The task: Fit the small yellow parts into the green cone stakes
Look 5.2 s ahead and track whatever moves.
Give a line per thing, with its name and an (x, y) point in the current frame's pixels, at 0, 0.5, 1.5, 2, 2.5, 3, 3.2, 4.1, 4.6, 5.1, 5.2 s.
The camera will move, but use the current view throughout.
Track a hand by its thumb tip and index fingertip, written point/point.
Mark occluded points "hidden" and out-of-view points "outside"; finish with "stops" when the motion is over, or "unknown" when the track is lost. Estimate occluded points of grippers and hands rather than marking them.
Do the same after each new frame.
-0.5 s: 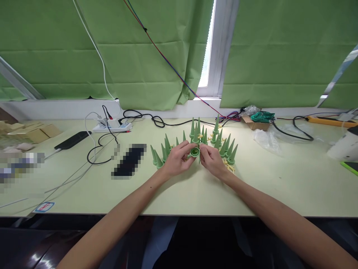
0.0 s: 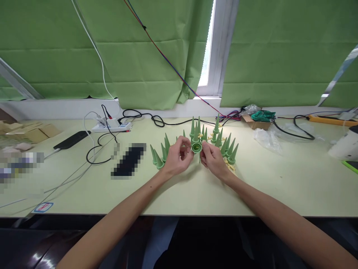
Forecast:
green cone stake: (196, 148) (195, 153) (198, 149) (199, 149) (197, 151) (196, 154) stops
left hand: (193, 150)/(191, 148) (195, 142)/(192, 159) (200, 152)/(198, 156) (200, 153)/(203, 149) (197, 148)/(194, 155) (198, 148)/(194, 156) (199, 148)/(192, 157) (196, 145)/(190, 157) (196, 146)/(192, 153) (197, 151)/(195, 153) (197, 151)/(196, 152)
right hand: (203, 142)/(204, 156) (200, 145)/(205, 156) (201, 142)/(209, 161) (203, 142)/(210, 159) (200, 143)/(206, 158) (198, 147)/(204, 159) (198, 147)/(203, 159) (197, 150)/(204, 160) stops

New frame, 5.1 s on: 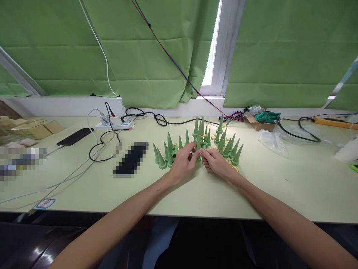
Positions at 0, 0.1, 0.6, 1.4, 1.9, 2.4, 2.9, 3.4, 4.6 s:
left hand: (200, 151)/(198, 152) (200, 151)/(199, 151) (201, 149)/(196, 154) (200, 146)/(194, 156) stops
right hand: (199, 150)/(208, 161) (199, 150)/(208, 161) (200, 150)/(207, 162) (199, 152)/(207, 162) (196, 154)/(208, 161) (196, 157)/(207, 162) (196, 158)/(207, 162) (196, 160)/(205, 165) (196, 161)/(206, 165)

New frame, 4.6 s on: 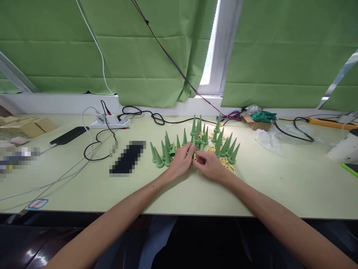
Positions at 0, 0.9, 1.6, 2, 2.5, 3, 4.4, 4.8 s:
left hand: (197, 145)/(196, 155) (198, 149)/(195, 154) (188, 138)/(189, 139) (191, 142)/(191, 142) (193, 144)/(193, 142) (194, 144)/(193, 143) (193, 143)/(192, 143) (200, 149)/(199, 152)
right hand: (193, 161)/(204, 164) (206, 146)/(202, 145) (209, 150)/(203, 145) (211, 152)/(205, 142) (209, 154)/(207, 143) (211, 152)/(204, 146) (210, 153)/(203, 149) (206, 147)/(203, 143)

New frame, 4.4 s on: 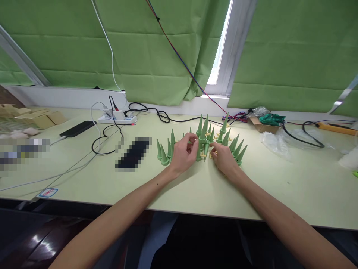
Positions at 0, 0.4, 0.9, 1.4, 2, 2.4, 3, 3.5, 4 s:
small yellow plastic part: (210, 144) (207, 145) (205, 146) (204, 145) (203, 145) (202, 145) (204, 144) (208, 140) (209, 141)
left hand: (199, 142)/(198, 142) (205, 148)/(204, 151) (206, 148)/(201, 156) (205, 147)/(201, 152) (202, 145)/(200, 151) (201, 145)/(199, 150) (202, 145)/(199, 150) (198, 140)/(194, 139) (201, 147)/(198, 150)
right hand: (214, 152)/(208, 148) (211, 147)/(208, 143) (208, 146)/(207, 143) (205, 150)/(204, 145) (206, 149)/(205, 145) (204, 147)/(202, 149) (206, 146)/(203, 148) (209, 142)/(208, 142) (209, 142)/(209, 143)

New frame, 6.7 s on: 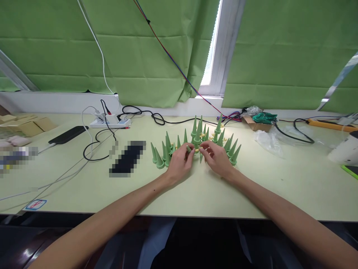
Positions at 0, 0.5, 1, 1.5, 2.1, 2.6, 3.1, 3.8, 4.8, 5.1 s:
left hand: (194, 151)/(195, 151) (194, 151)/(195, 152) (197, 155)/(198, 153) (197, 156)/(199, 156) (195, 155)/(198, 154) (196, 156)/(200, 154) (196, 157)/(201, 157) (196, 156)/(200, 157) (197, 156)/(201, 154) (196, 155)/(200, 154)
right hand: (200, 149)/(200, 149) (200, 150)/(198, 152) (200, 150)/(200, 154) (200, 148)/(208, 158) (199, 151)/(200, 155) (200, 150)/(208, 159) (200, 150)/(211, 159) (201, 147)/(208, 159) (200, 149)/(208, 160) (200, 149)/(203, 156)

